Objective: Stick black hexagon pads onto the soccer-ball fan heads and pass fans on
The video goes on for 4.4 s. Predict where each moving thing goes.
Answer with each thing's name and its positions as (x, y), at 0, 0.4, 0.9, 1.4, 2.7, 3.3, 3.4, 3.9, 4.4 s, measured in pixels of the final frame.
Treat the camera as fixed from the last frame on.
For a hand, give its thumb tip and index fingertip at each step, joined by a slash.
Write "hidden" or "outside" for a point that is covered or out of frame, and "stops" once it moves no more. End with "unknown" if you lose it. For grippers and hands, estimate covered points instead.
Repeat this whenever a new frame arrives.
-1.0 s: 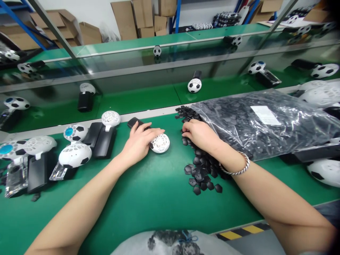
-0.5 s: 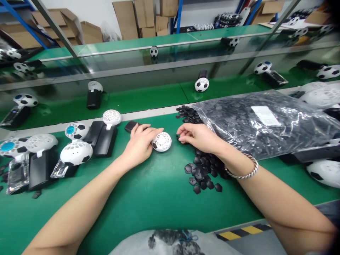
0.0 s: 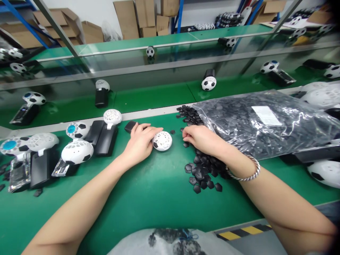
black hexagon pad: hidden (172, 140) (169, 146) (167, 149) (165, 148) hidden hidden hidden hidden
left hand: (149, 142)/(163, 130) (157, 150)/(163, 130) (158, 151)/(163, 130) (168, 153)/(164, 130) (166, 152)/(164, 132) (163, 156)/(169, 134) (160, 155)/(169, 134) (159, 155)/(166, 136) (166, 153)/(167, 137)
right hand: (186, 138)/(184, 140) (175, 139)/(172, 139) (172, 145)/(169, 146) (170, 148)/(166, 148) (165, 150)/(163, 135) (174, 135)/(173, 135) (174, 134)/(174, 135) (171, 143)/(170, 144) (165, 149)/(168, 148)

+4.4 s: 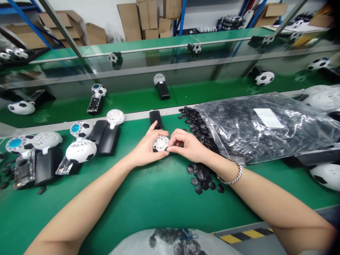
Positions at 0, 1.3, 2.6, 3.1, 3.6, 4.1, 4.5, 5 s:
soccer-ball fan with black handle: (160, 140) (162, 138) (162, 140) (167, 94) (161, 86) stops
soccer-ball fan with black handle: (25, 106) (25, 106) (25, 106) (25, 106) (25, 106) (47, 93) hidden (168, 136)
black hexagon pad: hidden (175, 133) (165, 147) hidden hidden hidden hidden hidden
left hand: (168, 153)/(170, 138) (163, 154)/(165, 139) (165, 150)/(164, 137) (169, 107)/(164, 96) (127, 87)/(115, 76) unknown
right hand: (168, 150)/(171, 149) (177, 133)/(174, 133) (165, 146)/(169, 146) (194, 135)/(191, 132) (194, 131)/(190, 135) (188, 132)/(183, 136) (181, 135)/(181, 138) (189, 135)/(183, 138)

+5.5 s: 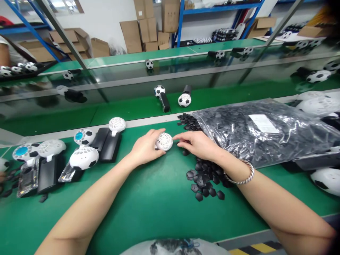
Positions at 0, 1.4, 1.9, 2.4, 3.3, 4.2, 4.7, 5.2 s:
left hand: (164, 151)/(165, 130) (168, 153)/(167, 133) (165, 153)/(168, 134) (153, 143)/(170, 132) (158, 147)/(171, 133) (170, 149)/(168, 133) (168, 155)/(173, 135) (162, 153)/(172, 139)
right hand: (179, 143)/(174, 143) (169, 150)/(169, 139) (178, 144)/(177, 140) (185, 156)/(184, 157) (178, 146)/(176, 147) (170, 146)/(175, 145) (181, 150)/(178, 148) (182, 144)/(179, 144)

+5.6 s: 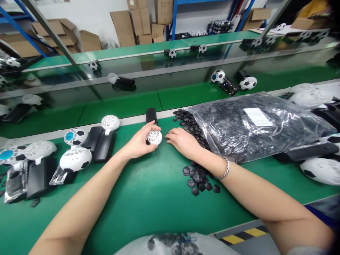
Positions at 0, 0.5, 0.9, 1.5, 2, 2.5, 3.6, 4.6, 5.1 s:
soccer-ball fan with black handle: (154, 134) (156, 138) (156, 138) (157, 138) (159, 136) (161, 137) (159, 138) (180, 94) (180, 94)
soccer-ball fan with black handle: (27, 105) (27, 105) (27, 105) (27, 105) (27, 105) (27, 105) (27, 105) (27, 105) (94, 81)
black hexagon pad: hidden (169, 143) (163, 148) (163, 146) hidden hidden hidden hidden hidden
black hexagon pad: hidden hidden hidden hidden hidden (173, 142) (163, 145) hidden hidden
left hand: (155, 146)/(161, 131) (159, 150)/(166, 135) (166, 153)/(168, 135) (166, 149)/(167, 134) (166, 149)/(165, 131) (162, 151)/(165, 136) (164, 148)/(165, 137) (137, 95)/(131, 91) (101, 98)/(97, 94)
right hand: (168, 141)/(166, 140) (171, 144)/(170, 144) (166, 147)/(162, 149) (164, 144)/(166, 138) (182, 150)/(180, 145) (177, 143)/(174, 144) (165, 143)/(165, 145) unknown

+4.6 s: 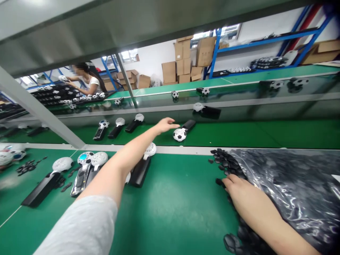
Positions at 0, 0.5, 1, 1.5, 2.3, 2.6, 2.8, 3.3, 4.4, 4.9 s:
soccer-ball fan with black handle: (136, 121) (149, 117) (196, 192) (197, 192) (209, 200) (201, 191) (199, 190) (195, 188) stops
black hexagon pad: hidden (215, 178) (207, 186) (196, 192) hidden hidden hidden hidden hidden hidden
black hexagon pad: hidden hidden hidden hidden hidden hidden (209, 187) (202, 194) (197, 197) (197, 192)
left hand: (176, 127)/(171, 122) (147, 125)/(144, 122) (170, 199)/(175, 175) (196, 197)/(198, 171) (187, 189)/(211, 185) (182, 179)/(203, 178) (179, 177)/(200, 174) (195, 203)/(201, 173) (199, 204)/(200, 173) (197, 198)/(199, 174)

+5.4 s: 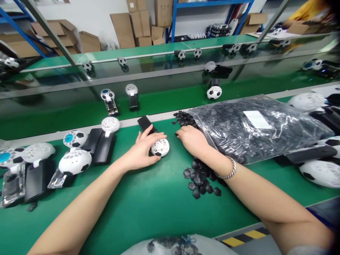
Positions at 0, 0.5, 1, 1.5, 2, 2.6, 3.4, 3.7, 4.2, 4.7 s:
soccer-ball fan with black handle: (157, 143) (158, 144) (157, 142) (159, 142) (157, 143) (158, 144) (158, 144) (157, 144) (157, 145) (138, 93)
soccer-ball fan with black handle: (132, 96) (132, 96) (132, 96) (132, 96) (132, 96) (132, 96) (132, 96) (132, 96) (132, 96) (191, 84)
black hexagon pad: hidden hidden hidden hidden hidden (166, 149) (159, 152) (158, 152) (158, 150) hidden
left hand: (161, 157)/(168, 138) (159, 159)/(168, 143) (165, 156)/(166, 135) (164, 155)/(167, 140) (157, 157)/(162, 140) (156, 158)/(161, 141) (157, 158)/(162, 141) (161, 159)/(163, 141) (160, 153)/(162, 142) (139, 102)/(137, 93)
right hand: (180, 136)/(179, 137) (173, 142)/(167, 140) (166, 151)/(166, 152) (166, 151)/(169, 151) (188, 141)/(186, 139) (171, 150)/(165, 151) (162, 152)/(161, 153) (161, 151)/(156, 153) (158, 150)/(162, 145) (190, 95)/(196, 88)

